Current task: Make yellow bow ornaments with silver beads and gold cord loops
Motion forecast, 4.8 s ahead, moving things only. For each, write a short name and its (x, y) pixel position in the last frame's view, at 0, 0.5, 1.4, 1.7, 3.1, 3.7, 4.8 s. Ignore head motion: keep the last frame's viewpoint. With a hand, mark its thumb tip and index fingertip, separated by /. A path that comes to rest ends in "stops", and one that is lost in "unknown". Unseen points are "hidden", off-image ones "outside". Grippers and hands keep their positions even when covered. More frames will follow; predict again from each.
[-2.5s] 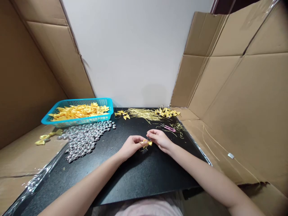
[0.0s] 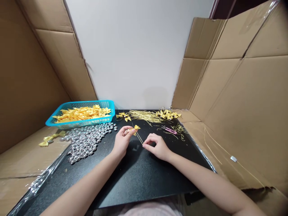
yellow bow with silver bead and gold cord: (135, 129) (141, 133) (146, 138) stops
left hand: (137, 129)/(132, 129) (142, 135)/(138, 133) (144, 138)/(143, 138) (143, 138)/(142, 137) (143, 140)/(143, 139) stops
right hand: (143, 146)/(144, 148) (151, 136)/(148, 134) (144, 142)/(144, 145) (144, 142)/(144, 145) (146, 141)/(147, 142) (146, 141)/(146, 144) (149, 136)/(149, 138)

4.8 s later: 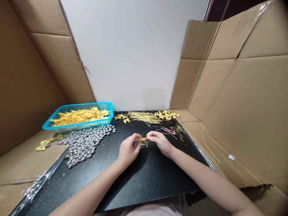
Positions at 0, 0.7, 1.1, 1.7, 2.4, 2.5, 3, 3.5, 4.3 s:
yellow bow with silver bead and gold cord: (144, 140) (145, 141) (145, 142) (143, 138) (143, 140) (143, 139) (143, 137) (142, 135) (137, 132)
left hand: (140, 142)/(141, 141) (141, 143)/(142, 144) (142, 143)/(142, 143) (140, 138)/(139, 137) (142, 140)/(142, 136) (141, 139)/(142, 136) (140, 138)/(141, 134) (138, 137)/(141, 135) (135, 134)/(136, 132)
right hand: (147, 137)/(148, 140) (150, 134)/(151, 137) (150, 136)/(151, 140) (151, 134)/(155, 140) (148, 142)/(143, 139) (151, 138)/(148, 138) (155, 135)/(154, 143) (153, 132)/(151, 135) (146, 159)/(140, 159)

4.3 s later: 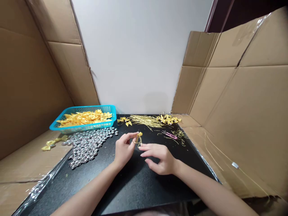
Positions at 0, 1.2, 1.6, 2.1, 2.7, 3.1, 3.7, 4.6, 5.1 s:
yellow bow with silver bead and gold cord: (140, 136) (147, 140) (148, 141) (147, 143) (141, 144) (142, 154) (141, 158) stops
left hand: (137, 137)/(138, 135) (142, 144)/(145, 142) (142, 144)/(146, 142) (145, 143)/(145, 141) (136, 150)/(139, 145) (137, 162)/(141, 157) (137, 163)/(141, 159) (136, 164)/(139, 159) (137, 165)/(142, 161)
right hand: (148, 162)/(141, 162) (146, 150)/(145, 149) (151, 149)/(143, 151) (149, 150)/(141, 156) (151, 164)/(140, 167) (143, 164)/(141, 167) (142, 167)/(140, 171) (144, 166)/(144, 169) (145, 159)/(146, 165)

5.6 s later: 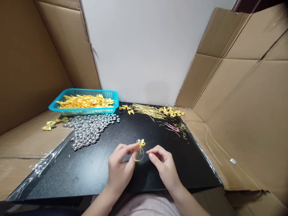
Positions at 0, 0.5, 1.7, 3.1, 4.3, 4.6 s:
yellow bow with silver bead and gold cord: (141, 143) (146, 136) (151, 136) (152, 137) (155, 148) (155, 148)
left hand: (136, 149)/(140, 146) (145, 138)/(145, 136) (152, 134)/(148, 135) (151, 136)/(145, 136) (158, 145)/(150, 144) (158, 146)/(150, 145)
right hand: (148, 157)/(144, 156) (144, 152)/(144, 159) (151, 130)/(151, 132) (156, 125)/(153, 126) (168, 117)/(168, 118) (167, 117)/(167, 119)

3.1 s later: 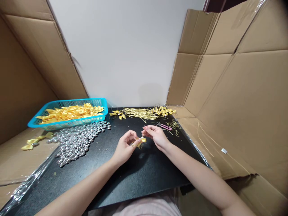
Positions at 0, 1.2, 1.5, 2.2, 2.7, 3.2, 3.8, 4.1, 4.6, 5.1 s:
yellow bow with silver bead and gold cord: (143, 140) (147, 151) (147, 151) (148, 150) (148, 150) (148, 149) (151, 155) (150, 155) (148, 150) (146, 151)
left hand: (142, 139)/(136, 140) (149, 148)/(141, 148) (149, 149)/(141, 148) (148, 148)/(145, 148) (148, 148)/(146, 150) (148, 150)/(144, 149) (150, 153)/(146, 155) (150, 153)/(146, 155) (148, 150)/(148, 152) (146, 152)/(144, 154)
right hand: (145, 128)/(144, 129) (158, 117)/(158, 119) (158, 118)/(158, 119) (159, 116)/(159, 118) (158, 118)/(158, 121) (159, 117)/(158, 120) (160, 113)/(161, 116) (162, 111)/(163, 115) (169, 106)/(168, 110) (153, 109)/(152, 117)

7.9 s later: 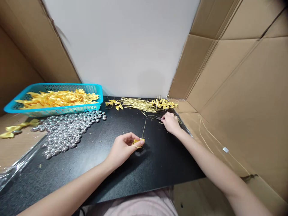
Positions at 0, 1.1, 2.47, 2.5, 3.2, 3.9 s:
pink thread snips: (162, 120) (152, 146) stops
right hand: (162, 120)/(162, 121) (151, 149)/(155, 154) stops

